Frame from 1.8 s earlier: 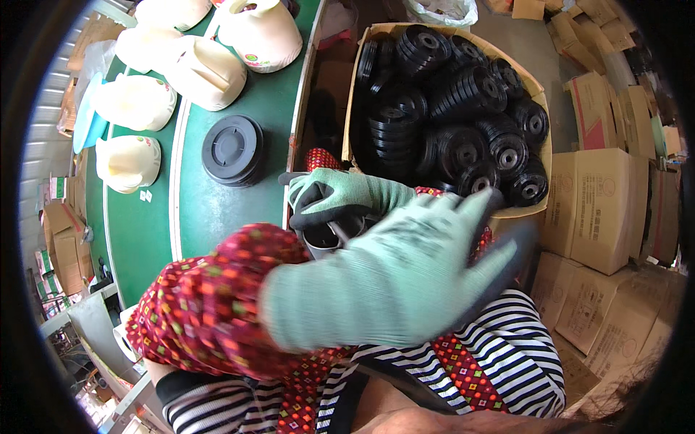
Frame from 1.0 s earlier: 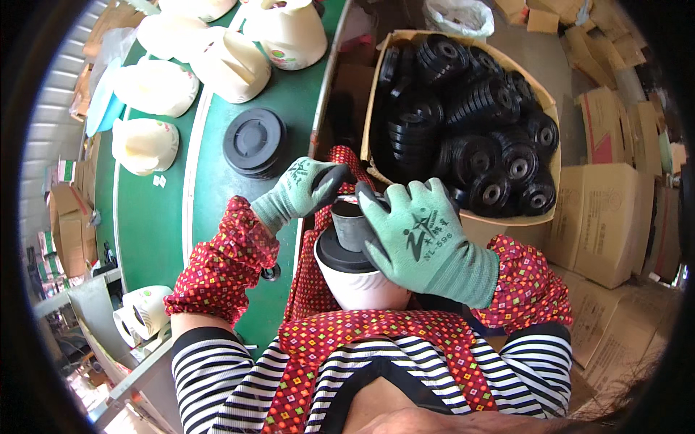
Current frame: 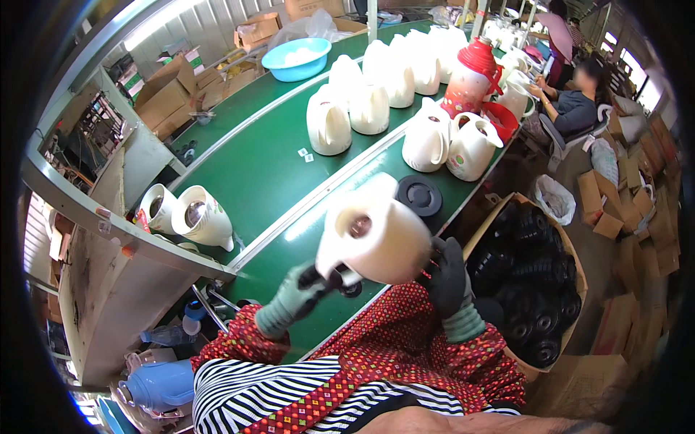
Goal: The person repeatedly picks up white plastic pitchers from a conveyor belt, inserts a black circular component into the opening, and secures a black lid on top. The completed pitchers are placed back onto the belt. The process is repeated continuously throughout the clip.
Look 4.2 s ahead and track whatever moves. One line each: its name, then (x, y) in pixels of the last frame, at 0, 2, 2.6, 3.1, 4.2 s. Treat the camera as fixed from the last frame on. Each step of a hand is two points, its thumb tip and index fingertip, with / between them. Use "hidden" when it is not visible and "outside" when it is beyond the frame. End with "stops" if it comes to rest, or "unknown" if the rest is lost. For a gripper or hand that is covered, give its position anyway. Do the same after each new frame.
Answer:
white plastic pitcher: (375, 233) (299, 143) stops
white plastic pitcher: (202, 218) (425, 284) (345, 272) (373, 274) (415, 317)
black round pitcher base: (418, 196) (418, 196) (411, 193) (432, 249) (481, 329)
left hand: (334, 284)/(341, 262) (376, 267)/(380, 236) (339, 262)/(344, 247) (363, 268)/(372, 257) (385, 281)/(394, 274)
right hand: (449, 247)/(434, 240) (483, 286)/(465, 276) (397, 210)/(413, 178) (422, 275)/(442, 221) (482, 319)/(487, 291)

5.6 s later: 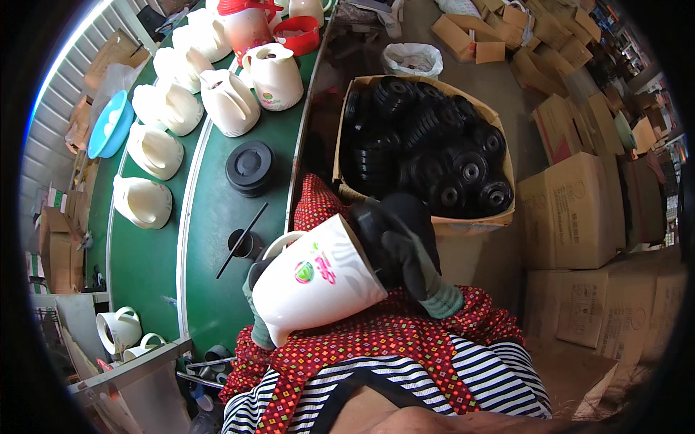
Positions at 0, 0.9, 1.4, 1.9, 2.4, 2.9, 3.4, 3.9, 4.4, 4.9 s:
white plastic pitcher: (317, 279) (322, 245) (331, 263) (330, 264) (324, 245) (313, 259) (315, 263) (311, 259) (379, 233) (344, 265)
black round pitcher base: (367, 247) (388, 225) (396, 240) (398, 243) (390, 228) hidden hidden hidden hidden (326, 224)
left hand: (290, 272)/(295, 264) (289, 242)/(291, 232) (294, 264)/(290, 239) (285, 251)/(271, 230) (280, 236)/(289, 225) (284, 244)/(282, 212) (313, 311)/(314, 257) (318, 302)/(311, 259) (290, 290)/(267, 250) (245, 259)/(238, 230)
right hand: (381, 238)/(377, 199) (380, 223)/(367, 187) (368, 206)/(339, 207) (371, 213)/(344, 203) (379, 235)/(369, 191) (360, 233)/(351, 203) (353, 295)/(324, 262) (345, 288)/(321, 246) (403, 192)/(404, 184) (342, 238)/(337, 223)

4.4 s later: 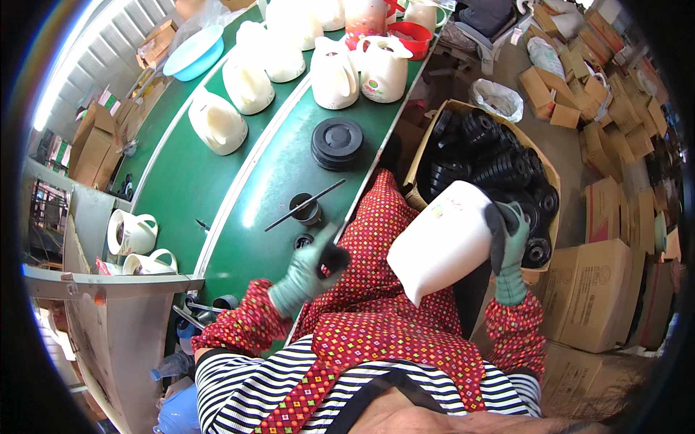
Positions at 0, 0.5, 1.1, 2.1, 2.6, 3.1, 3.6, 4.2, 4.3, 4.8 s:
white plastic pitcher: (443, 243) (413, 257) (429, 227) (430, 237) (424, 222) (409, 240) (250, 186) (200, 155) stops
white plastic pitcher: (131, 233) (131, 233) (131, 233) (131, 233) (131, 233) (131, 233) (131, 233) (131, 233) (132, 215) (126, 201)
metal socket wrench with rod handle: (305, 207) (311, 206) (435, 180) (427, 206) (413, 196) (302, 210) stops
black round pitcher base: hidden (408, 219) (434, 220) (421, 236) (410, 209) (421, 197) hidden hidden hidden hidden
left hand: (340, 268)/(337, 221) (301, 223)/(304, 194) (428, 174)/(440, 149) (416, 183)/(424, 158) (396, 172)/(395, 174) (294, 225)/(283, 213) (240, 225)/(245, 216) (158, 192)/(138, 207) (147, 208)/(127, 216) (130, 199)/(122, 207)
right hand: (479, 213)/(480, 207) (418, 234)/(415, 220) (418, 173)/(412, 169) (432, 201)/(429, 183) (427, 206)/(434, 170) (435, 209)/(441, 200) (372, 180)/(360, 180) (386, 209)/(374, 209) (391, 207)/(378, 210) (391, 213)/(379, 214)

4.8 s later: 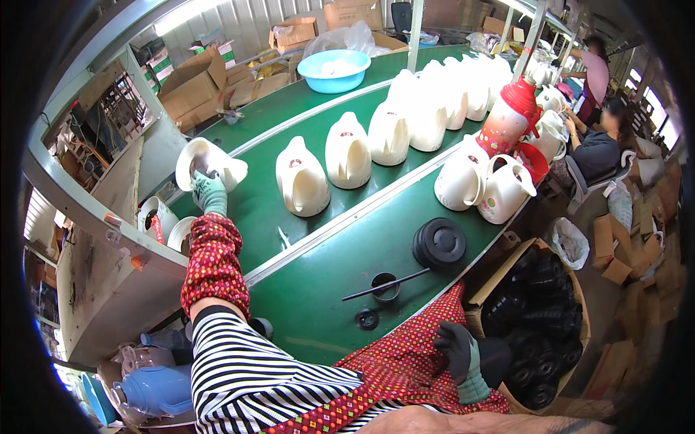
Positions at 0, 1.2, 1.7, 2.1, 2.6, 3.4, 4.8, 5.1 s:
white plastic pitcher: (211, 167) (442, 364) (374, 331) (386, 312) (433, 334) (468, 365) (445, 349) (454, 372)
black round pitcher base: (442, 242) (442, 242) (440, 239) (449, 239) (476, 338) (496, 371) (491, 373) (487, 377)
left hand: (216, 167)/(202, 167) (426, 339)/(436, 329) (372, 309)/(380, 305) (369, 304)/(378, 303) (412, 314)/(421, 318) (434, 316)/(443, 301) (418, 317)/(432, 306) (456, 338)/(471, 326)
right hand: (456, 331)/(444, 324) (494, 370)/(483, 335) (423, 251)/(447, 222) (438, 247)/(459, 219) (464, 361)/(491, 309) (507, 350)/(497, 326) (481, 391)/(510, 340) (449, 428)/(472, 378)

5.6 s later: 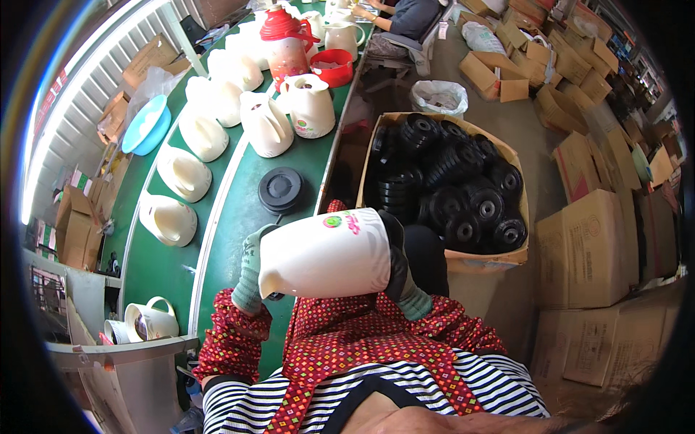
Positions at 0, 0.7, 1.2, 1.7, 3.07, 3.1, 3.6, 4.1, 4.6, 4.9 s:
white plastic pitcher: (326, 255) (330, 269) (337, 267) (381, 261) (374, 284) (375, 287) (367, 273) (358, 259) (349, 268) (348, 268)
metal socket wrench with rod handle: (261, 252) (261, 252) (261, 252) (261, 252) (361, 219) (360, 220) (357, 228) (355, 235) (267, 236) (246, 266)
black round pitcher base: (393, 255) hidden hidden hidden hidden hidden hidden (346, 243) (351, 238) (347, 230)
left hand: (291, 251)/(287, 234) (315, 307)/(324, 262) (332, 304)/(332, 268) (324, 305)/(291, 256) (435, 216)/(431, 211) (435, 220)/(431, 216) (395, 235)/(398, 191) (347, 208)/(358, 201) (258, 251)/(256, 257) (243, 283)/(234, 281)
right hand: (386, 247)/(381, 214) (355, 311)/(335, 266) (349, 299)/(340, 260) (407, 221)/(408, 216) (352, 213)/(346, 206) (351, 216)/(345, 208) (357, 222)/(351, 206) (364, 239)/(375, 203) (356, 262)/(348, 225) (353, 236)/(356, 221)

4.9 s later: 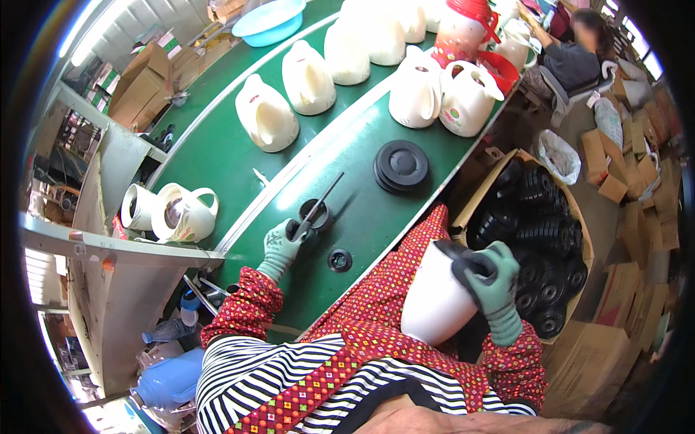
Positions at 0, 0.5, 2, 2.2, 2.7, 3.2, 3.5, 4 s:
white plastic pitcher: (440, 295) (339, 223) hidden hidden hidden hidden hidden hidden
stack of black round bases: (523, 272) (523, 272) (523, 272) (523, 272) (520, 273) (513, 272) (517, 271) (541, 271)
left hand: (306, 232)/(297, 224) (283, 274)/(292, 244) (474, 226)/(486, 211) (516, 261)/(522, 246) (525, 254)/(518, 237) (530, 259)/(520, 265) (534, 260)/(523, 266) (556, 252)/(550, 260)
right hand: (464, 268)/(475, 256) (425, 200)/(397, 204) (525, 306)/(534, 305) (530, 304)/(536, 302) (538, 297)/(527, 286) (523, 292)/(520, 279) (526, 291)/(525, 278) (552, 289)/(552, 274)

